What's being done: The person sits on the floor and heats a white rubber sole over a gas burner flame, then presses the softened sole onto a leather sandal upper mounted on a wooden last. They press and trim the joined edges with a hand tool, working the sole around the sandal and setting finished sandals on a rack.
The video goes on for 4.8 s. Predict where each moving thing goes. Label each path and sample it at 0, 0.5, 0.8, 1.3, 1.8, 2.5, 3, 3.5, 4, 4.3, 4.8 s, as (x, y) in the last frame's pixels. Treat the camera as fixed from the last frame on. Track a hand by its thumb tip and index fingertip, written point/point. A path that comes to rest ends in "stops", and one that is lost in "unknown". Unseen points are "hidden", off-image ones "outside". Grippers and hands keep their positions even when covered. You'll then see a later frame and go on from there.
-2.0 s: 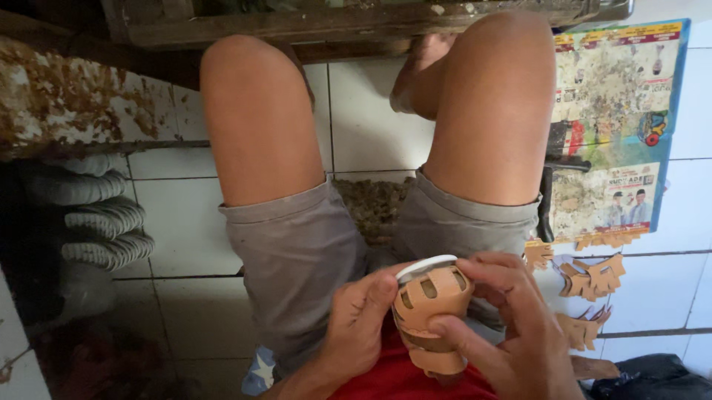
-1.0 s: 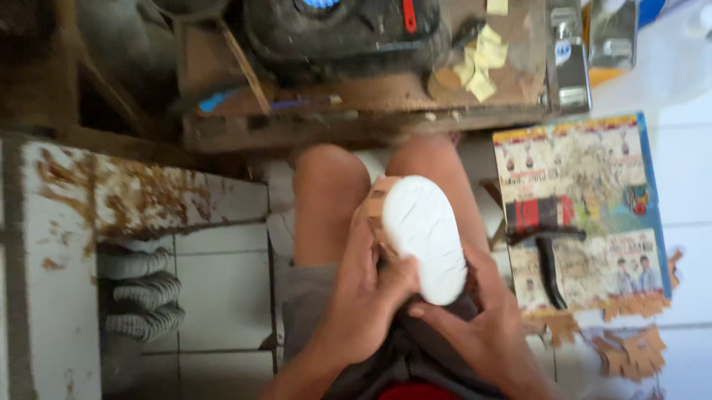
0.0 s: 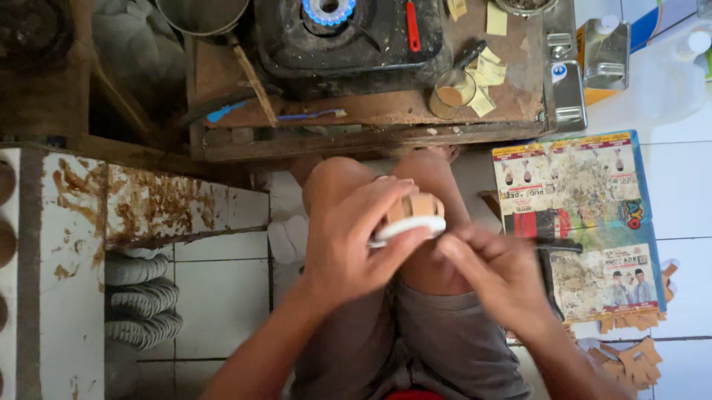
tan sandal with white sole on a last: (409, 217) (399, 296) (410, 315) (413, 317) (414, 326) (460, 311) (460, 293) (406, 272) (413, 273) (409, 270) (406, 266)
black cobbler's hammer: (545, 256) (545, 256) (545, 256) (545, 256) (545, 256) (545, 256) (545, 256) (543, 260) (520, 243) (525, 257) (529, 291)
left hand: (426, 230)/(415, 188) (371, 285)/(389, 228) (404, 326)/(406, 253) (432, 349)/(421, 271) (436, 360)/(432, 283) (443, 310)/(428, 255) (439, 288)/(433, 252) (380, 251)/(396, 212) (402, 271)/(417, 229) (405, 274)/(417, 236) (392, 257)/(414, 226)
right hand: (440, 251)/(435, 240) (423, 361)/(429, 274) (454, 305)/(449, 267) (453, 304)/(447, 275) (460, 306)/(453, 287) (462, 380)/(471, 248) (457, 348)/(481, 255) (529, 263)/(537, 235) (488, 244)/(455, 238) (481, 272)/(455, 255) (490, 310)/(467, 298)

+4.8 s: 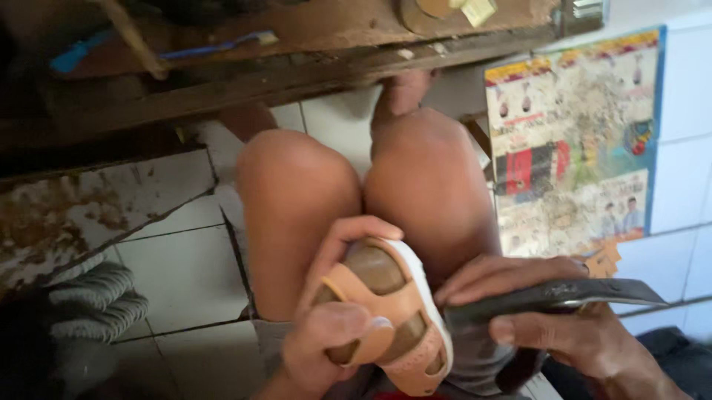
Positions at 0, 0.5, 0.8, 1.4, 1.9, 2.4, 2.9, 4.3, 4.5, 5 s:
tan sandal with white sole on a last: (389, 313) (392, 310) (397, 309) outside (426, 327) (420, 329) (405, 325) (390, 298) (390, 293) (390, 300)
black cobbler's hammer: (545, 302) (571, 357) (566, 366) (591, 351) (563, 264) (551, 246) (561, 304) (550, 357) (551, 320) (557, 311)
left hand: (369, 317)/(394, 235) (348, 294)/(369, 221) (328, 283)/(354, 215) outside/(450, 349) (451, 375)/(431, 305) (445, 386)/(438, 316) (390, 319)/(411, 275) (403, 300)/(394, 247) (396, 299)/(391, 249) (385, 296)/(394, 252)
right hand: (500, 337)/(467, 310) (499, 353)/(472, 316) (511, 364)/(474, 318) (594, 347)/(504, 308) (545, 309)/(486, 295) (531, 306)/(475, 293) (515, 343)/(473, 315) (479, 360)/(461, 319) (481, 355)/(471, 321) (496, 318)/(466, 289)

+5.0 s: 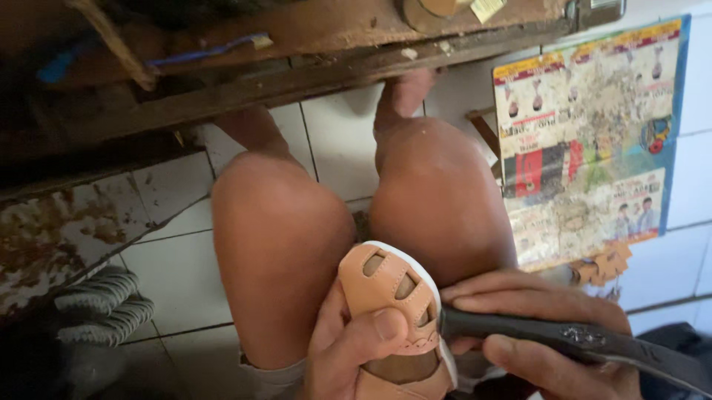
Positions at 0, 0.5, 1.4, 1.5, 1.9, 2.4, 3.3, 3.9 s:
tan sandal with white sole on a last: (394, 322) (400, 327) (409, 322) (409, 324) (418, 325) (437, 331) (368, 308) (372, 278)
black cobbler's hammer: (573, 338) (587, 333) (591, 332) (598, 325) (620, 309) (628, 310) (560, 362) (566, 368)
left hand: (388, 320)/(398, 269) (402, 338)/(404, 283) (435, 355)/(413, 293) (443, 358)/(418, 297) (450, 363)/(426, 304) (466, 365)/(440, 297) (383, 332)/(336, 238) (387, 271)/(323, 207)
right hand: (506, 342)/(474, 308) (511, 330)/(471, 301) (524, 344)/(481, 308) (525, 345)/(481, 308) (544, 346)/(485, 316) (561, 339)/(514, 315) (537, 363)/(487, 302) (512, 339)/(490, 291)

